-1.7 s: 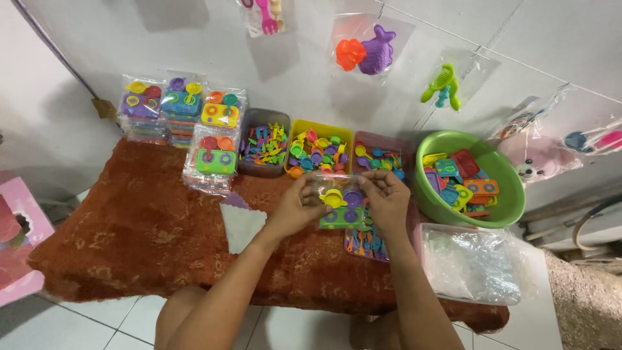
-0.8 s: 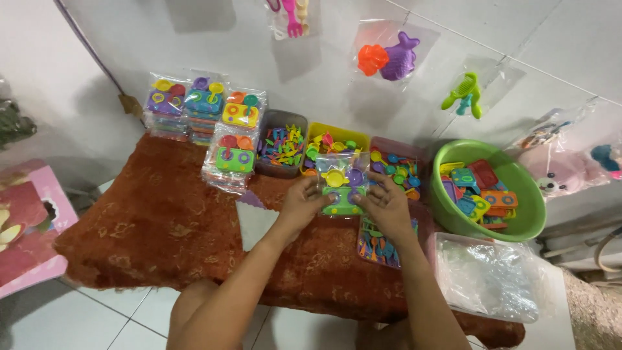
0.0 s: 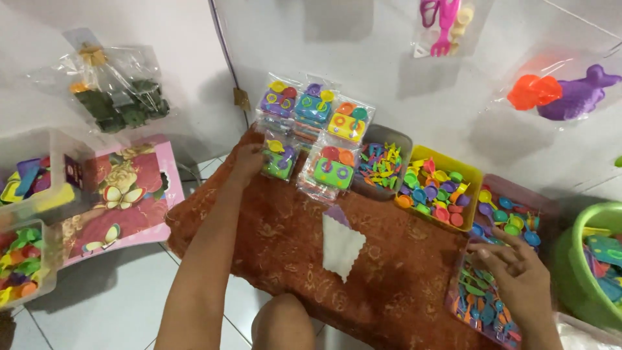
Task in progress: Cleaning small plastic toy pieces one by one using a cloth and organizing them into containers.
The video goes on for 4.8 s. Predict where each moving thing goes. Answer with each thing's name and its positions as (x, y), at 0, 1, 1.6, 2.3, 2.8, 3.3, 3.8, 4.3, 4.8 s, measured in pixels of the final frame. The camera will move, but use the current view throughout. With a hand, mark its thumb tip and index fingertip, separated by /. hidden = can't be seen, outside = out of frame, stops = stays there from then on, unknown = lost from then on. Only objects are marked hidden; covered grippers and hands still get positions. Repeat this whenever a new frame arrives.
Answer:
bagged toy set with green stove and yellow and purple pans: (279, 158) (299, 167) stops
white and purple cloth: (341, 243) (341, 243) (341, 243) (334, 250) (441, 281) (486, 274) (461, 265) (460, 249) (458, 234)
blue toy stove: (610, 288) (610, 288) (610, 288) (610, 288) (610, 288) (610, 288) (610, 288) (558, 272) (482, 250)
left hand: (265, 160)/(265, 150) (330, 179)/(317, 151) (345, 179)/(342, 155) (338, 243)/(340, 234) (454, 260)/(464, 257) (487, 237)/(508, 260) (476, 228)/(468, 229) (440, 213)/(459, 220) (434, 209)/(448, 212)
right hand: (484, 256)/(494, 232) (477, 264)/(484, 238) (476, 270)/(483, 242) (470, 271)/(483, 244) (444, 274)/(454, 265) (473, 277)/(483, 265) (614, 269)/outside outside (459, 262)/(469, 249)

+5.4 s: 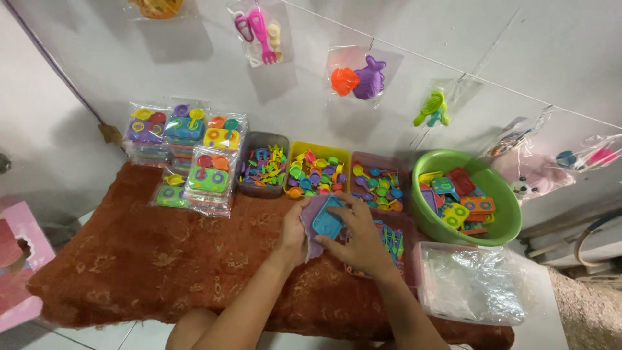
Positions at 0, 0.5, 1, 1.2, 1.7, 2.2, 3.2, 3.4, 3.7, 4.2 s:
white and purple cloth: (313, 220) (320, 225) (317, 220) (317, 216) (316, 212) (331, 211) (347, 212) (345, 207) (344, 205) (336, 204)
blue toy stove: (328, 219) (345, 209) (342, 211) (332, 217) (333, 212) (338, 214) (339, 214) (336, 214) (336, 220) (317, 228)
left hand: (308, 195)/(321, 199) (312, 194)/(325, 199) (307, 192)/(317, 199) (317, 187)/(324, 195) (335, 208)/(331, 205) (332, 213)/(316, 185) (340, 215)/(337, 191) (338, 213)/(336, 193) (338, 214)/(337, 197) (304, 185)/(317, 203)
right hand: (314, 238)/(327, 209) (329, 216)/(346, 199) (326, 222)/(346, 196) (316, 230)/(340, 203) (317, 232)/(351, 180) (340, 211)/(348, 207) (356, 206)/(344, 214) (348, 213)/(342, 194) (345, 212)/(338, 195) (320, 236)/(313, 213)

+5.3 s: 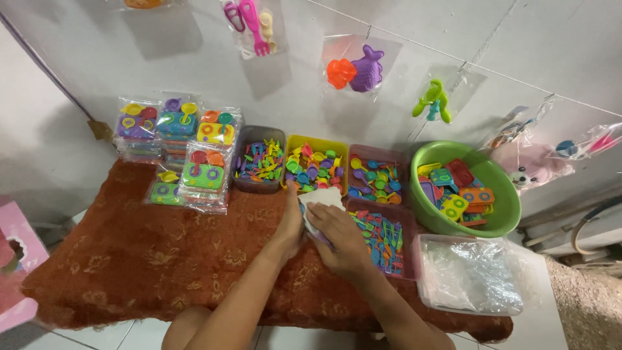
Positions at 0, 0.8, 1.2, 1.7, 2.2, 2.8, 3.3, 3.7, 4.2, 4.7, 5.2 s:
white and purple cloth: (321, 204) (325, 198) (321, 199) (325, 211) (323, 197) (320, 201) (323, 212) (325, 199) (314, 202) (305, 212) (311, 206)
blue toy stove: (303, 211) (312, 213) (308, 215) (316, 230) (311, 213) (312, 221) (305, 207) (307, 214) (299, 207) (294, 209) (298, 205)
left hand: (289, 173)/(313, 189) (290, 178)/(313, 185) (297, 163)/(301, 183) (304, 173)/(309, 189) (287, 164)/(306, 182) (296, 177)/(310, 190) (274, 180)/(311, 181) (286, 182)/(316, 190) (282, 175)/(303, 182) (269, 166)/(292, 185) (284, 178)/(305, 191)
right hand: (308, 235)/(306, 215) (337, 211)/(324, 210) (326, 218)/(313, 216) (321, 224)/(311, 217) (328, 219)/(320, 206) (320, 227)/(310, 211) (328, 220)/(318, 200) (320, 222)/(309, 204) (315, 226)/(304, 212) (307, 238)/(297, 222) (312, 230)/(299, 212)

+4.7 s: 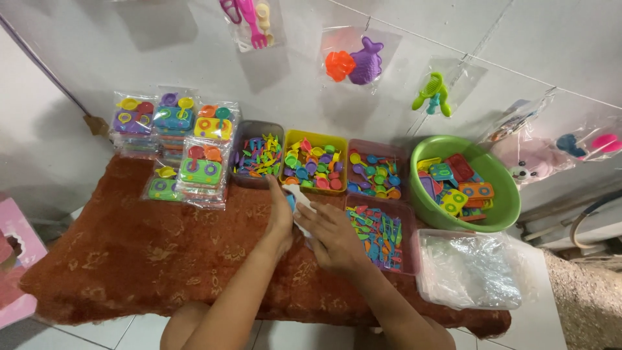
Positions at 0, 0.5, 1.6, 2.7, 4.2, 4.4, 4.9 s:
white and purple cloth: (302, 206) (308, 201) (323, 203) (319, 198) (319, 189) (317, 188) (317, 184)
blue toy stove: (292, 203) (296, 200) (305, 199) (297, 195) (300, 199) (297, 198) (302, 196)
left hand: (265, 160)/(289, 179) (281, 173)/(303, 186) (282, 175)/(309, 175) (272, 174)/(300, 175) (279, 174)/(306, 174) (274, 171)/(303, 170) (274, 171)/(301, 172)
right hand: (305, 233)/(294, 217) (310, 225)/(297, 207) (326, 206)/(318, 186) (322, 212)/(314, 194) (314, 212)/(310, 198) (313, 215)/(308, 200) (322, 207)/(320, 193)

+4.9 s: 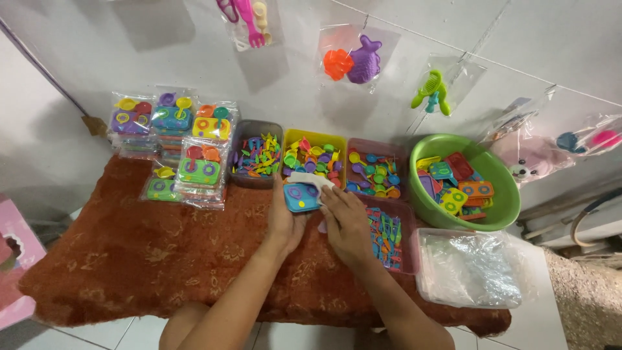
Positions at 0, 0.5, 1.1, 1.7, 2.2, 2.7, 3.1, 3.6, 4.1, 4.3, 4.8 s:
white and purple cloth: (316, 185) (314, 193) (314, 189) (330, 195) (324, 195) (310, 203) (316, 201) (325, 197) (323, 198) stops
blue toy stove: (301, 196) (297, 199) (299, 198) (316, 210) (310, 209) (306, 219) (308, 209) (313, 205) (309, 206) (315, 209) (317, 212)
left hand: (273, 172)/(300, 172) (269, 180)/(300, 181) (274, 173)/(302, 179) (305, 181)/(320, 195) (296, 177)/(308, 185) (291, 173)/(304, 189) (279, 180)/(317, 192) (294, 175)/(320, 183) (292, 180)/(313, 184) (302, 185)/(319, 191) (314, 187)/(328, 203)
right hand: (321, 208)/(318, 193) (318, 211)/(316, 196) (317, 211)/(312, 195) (324, 210)/(317, 194) (319, 210)/(312, 194) (309, 219)/(303, 208) (321, 211)/(314, 206) (332, 205)/(325, 191) (322, 211)/(315, 207) (328, 206)/(320, 197) (325, 209)/(319, 198)

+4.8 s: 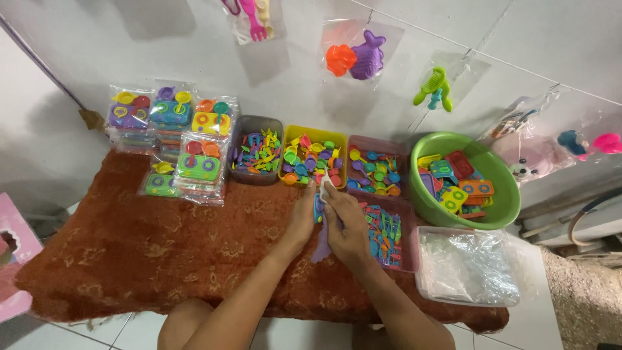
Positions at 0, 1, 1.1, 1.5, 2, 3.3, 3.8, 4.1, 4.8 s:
blue toy stove: (318, 207) (303, 206) (304, 205) (313, 204) (312, 201) (301, 201) (315, 204) (310, 197) (315, 193)
left hand: (316, 182)/(329, 199) (286, 174)/(306, 180) (284, 176)/(311, 181) (295, 176)/(319, 183) (288, 171)/(315, 180) (284, 168)/(302, 177) (298, 176)/(319, 183) (291, 169)/(315, 176) (291, 176)/(316, 185)
right hand: (326, 205)/(320, 194) (316, 213)/(307, 206) (318, 211)/(309, 206) (327, 203)/(319, 195) (329, 199)/(322, 187) (314, 214)/(305, 207) (329, 200)/(321, 193) (330, 202)/(324, 194) (359, 190)/(343, 199)

